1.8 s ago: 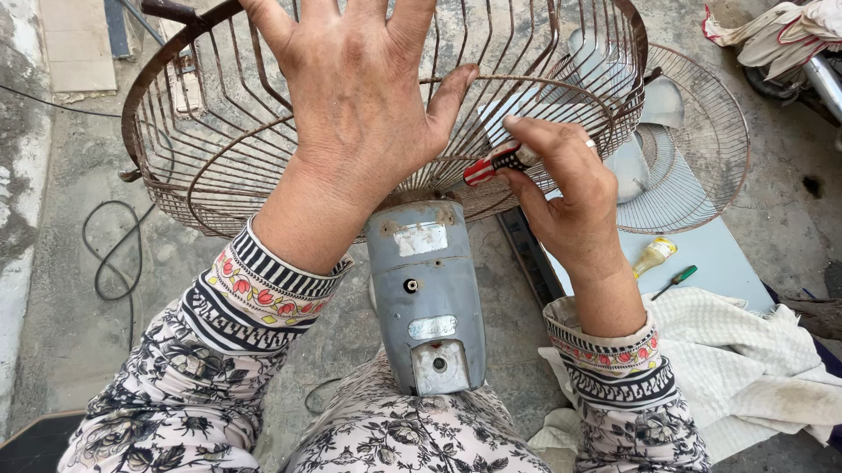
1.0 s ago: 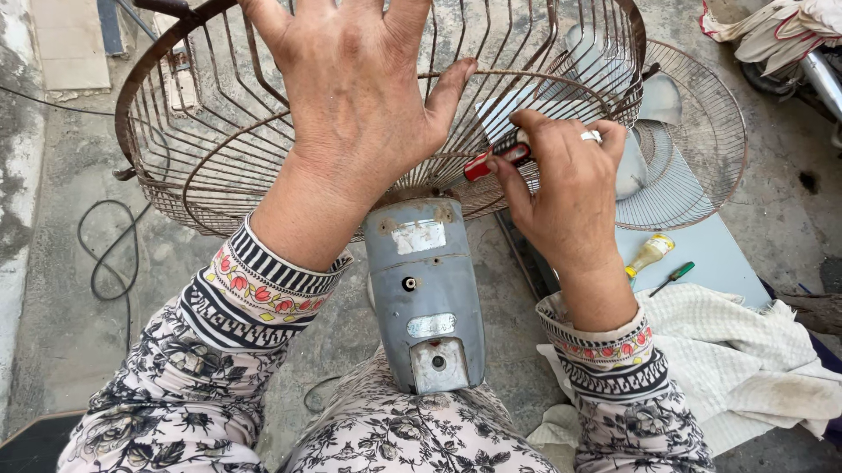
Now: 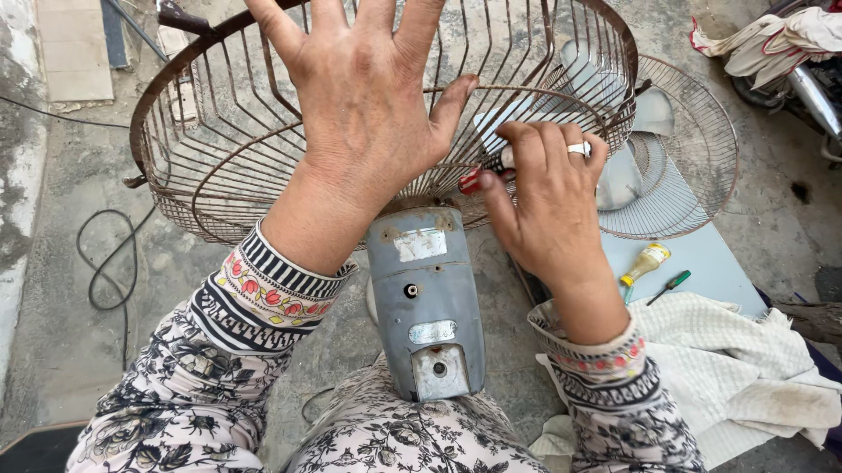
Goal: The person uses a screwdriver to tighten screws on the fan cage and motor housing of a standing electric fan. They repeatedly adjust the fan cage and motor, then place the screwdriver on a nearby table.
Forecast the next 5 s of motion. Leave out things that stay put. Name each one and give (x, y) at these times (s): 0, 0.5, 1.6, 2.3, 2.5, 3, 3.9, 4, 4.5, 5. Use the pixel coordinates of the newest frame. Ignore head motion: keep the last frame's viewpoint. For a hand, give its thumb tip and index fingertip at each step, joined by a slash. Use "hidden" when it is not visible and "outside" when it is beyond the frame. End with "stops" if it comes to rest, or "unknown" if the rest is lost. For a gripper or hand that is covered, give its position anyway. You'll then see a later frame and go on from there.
red, black and white flag-pattern screwdriver: (492, 167) (500, 167) (508, 159) (513, 171) (514, 171) (518, 169) (506, 172) (511, 168) (516, 178) (659, 200)
rusty wire rear fan cage: (387, 121) (389, 119) (395, 117) (386, 121) (388, 122) (394, 121) (395, 126) (394, 126) (388, 140) (380, 149)
left hand: (440, 82)/outside (443, 83)/outside (450, 81)/outside (457, 77)/outside (460, 78)/outside (457, 84)/outside (463, 81)/outside (463, 80)/outside (459, 75)/outside (504, 109)/outside
right hand: (484, 179)/(506, 133) (478, 168)/(518, 139) (499, 161)/(527, 137) (513, 170)/(534, 146) (511, 170)/(531, 149) (505, 165)/(544, 158) (491, 168)/(524, 153) (498, 160)/(534, 150) (511, 181)/(530, 153) (662, 198)/(702, 178)

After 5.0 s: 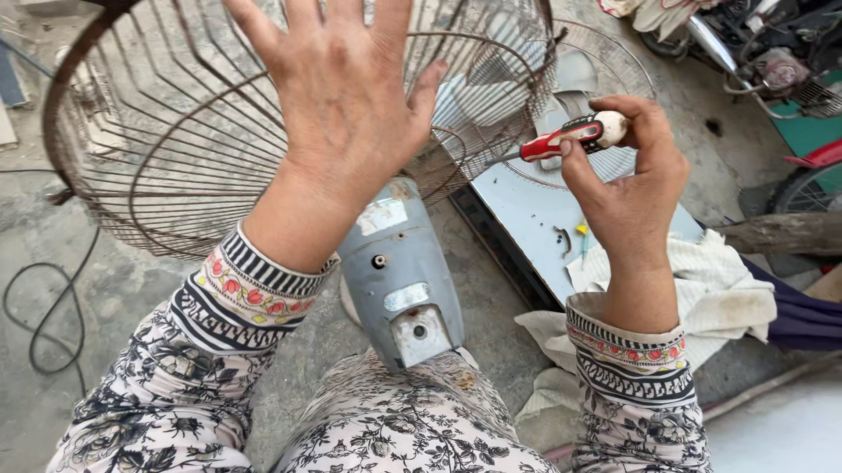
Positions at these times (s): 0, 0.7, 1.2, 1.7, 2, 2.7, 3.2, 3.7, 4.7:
red, black and white flag-pattern screwdriver: (568, 138) (663, 150) (675, 127) (595, 149) (575, 160) (567, 162) (596, 141) (523, 136) (150, 216)
rusty wire rear fan cage: (309, 125) (267, 142) stops
small dark screw: hidden hidden hidden hidden hidden hidden hidden (503, 116) (241, 148)
left hand: (419, 74)/outside (641, 177)/(654, 142) (675, 155)/(676, 120) (597, 165)/(596, 143) (577, 172)/(576, 154) (570, 174)/(568, 156) (593, 155)/(594, 133) (534, 158)/(517, 125) (200, 227)/(139, 201)
right hand: (570, 136)/(598, 111) (649, 166)/(692, 129) (690, 147)/(709, 105) (572, 201)/(575, 196) (545, 222)/(549, 213) (541, 218)/(546, 216) (568, 176)/(570, 167) (502, 119)/(509, 111) (251, 151)/(248, 138)

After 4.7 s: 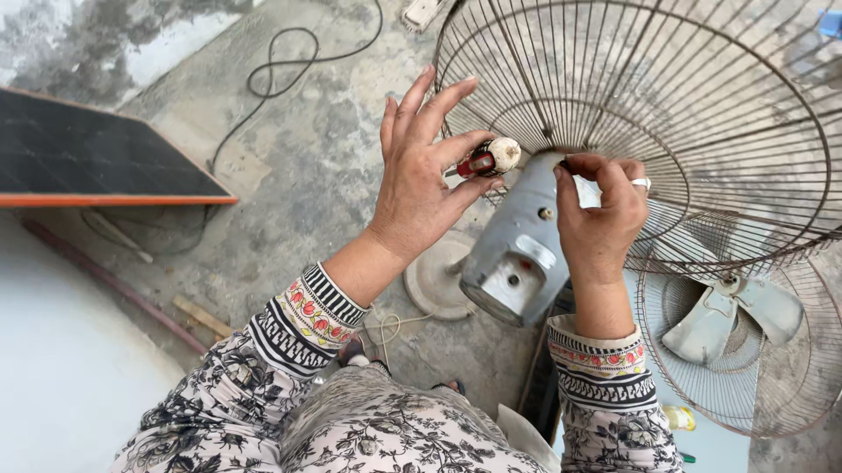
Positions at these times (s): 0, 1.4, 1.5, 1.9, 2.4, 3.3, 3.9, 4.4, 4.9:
red, black and white flag-pattern screwdriver: (487, 158) (556, 168) (559, 171) (544, 159) (499, 142) (497, 150) (488, 148) (481, 151) (480, 153)
left hand: (499, 188)/(494, 146) (533, 191)/(571, 157) (536, 192)/(574, 160) (520, 174)/(559, 149) (482, 147)/(521, 139) (482, 162)/(521, 147) (477, 162)/(512, 148) (464, 162)/(504, 151) (467, 163)/(501, 157)
right hand: (562, 171)/(573, 165) (557, 240)/(578, 230) (557, 241)/(587, 234) (527, 230)/(554, 228) (528, 233)/(540, 232) (538, 238)/(543, 247) (531, 237)/(531, 244) stops

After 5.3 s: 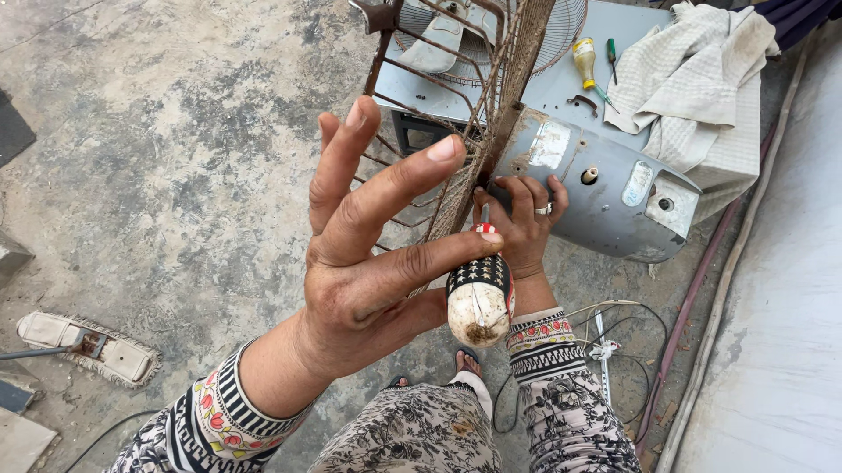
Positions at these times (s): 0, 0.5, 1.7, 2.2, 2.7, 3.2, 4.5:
red, black and white flag-pattern screwdriver: (480, 286) (482, 290) (504, 292) (508, 289) (502, 286) (494, 279) (492, 277)
left hand: (492, 305)/(492, 250) (491, 303)/(495, 252) (513, 312)/(519, 257) (509, 301)/(522, 255) (508, 306)/(513, 252) (498, 294)/(506, 247) (499, 297)/(504, 245)

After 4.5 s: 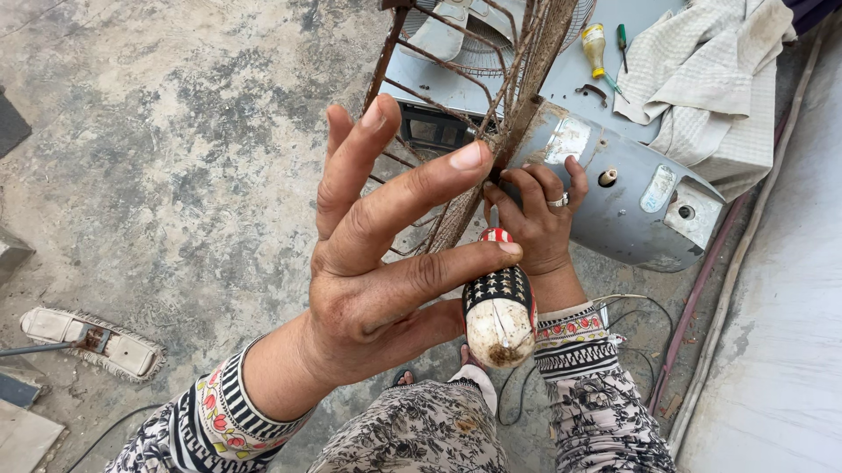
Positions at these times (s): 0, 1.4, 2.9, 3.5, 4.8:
red, black and white flag-pattern screwdriver: (497, 297) (498, 294) (496, 293) (494, 321) (494, 305)
rusty wire rear fan cage: (466, 102) (466, 102) (466, 102) (466, 102) (490, 187)
left hand: (506, 318)/(510, 262) (505, 323)/(509, 259) (492, 326)/(502, 267) (493, 315)/(507, 280) (491, 283)/(528, 198)
right hand: (485, 191)/(491, 190) (488, 191)/(497, 193) (484, 192)/(498, 184) (467, 339)/(512, 307) (482, 326)/(499, 306)

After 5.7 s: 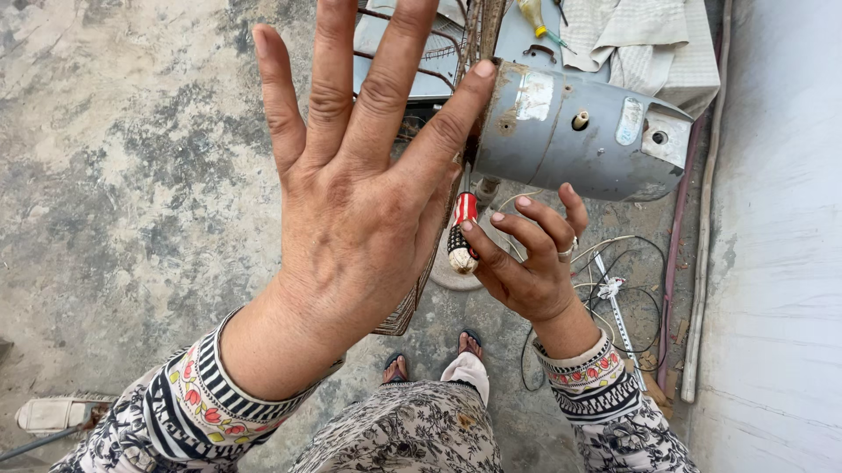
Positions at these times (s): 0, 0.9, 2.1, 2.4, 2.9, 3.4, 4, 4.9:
red, black and white flag-pattern screwdriver: (463, 234) (458, 233) (467, 218) (488, 223) (492, 223) (479, 177) hidden hidden
rusty wire rear fan cage: (434, 105) (435, 100) (447, 94) (437, 88) stops
left hand: (458, 142)/(489, 77) (467, 139)/(504, 72) (479, 128)/(517, 71) (504, 213)/(476, 210) (458, 235)/(474, 202) (460, 228)/(474, 196) (444, 224)/(460, 197) (447, 214)/(469, 182)
right hand: (462, 247)/(461, 232) (458, 251)/(451, 233) (461, 232)/(476, 222) (477, 220)/(493, 207) (480, 214)/(499, 207) (470, 201)/(487, 182) (452, 191)/(469, 162) (456, 182)/(474, 156)

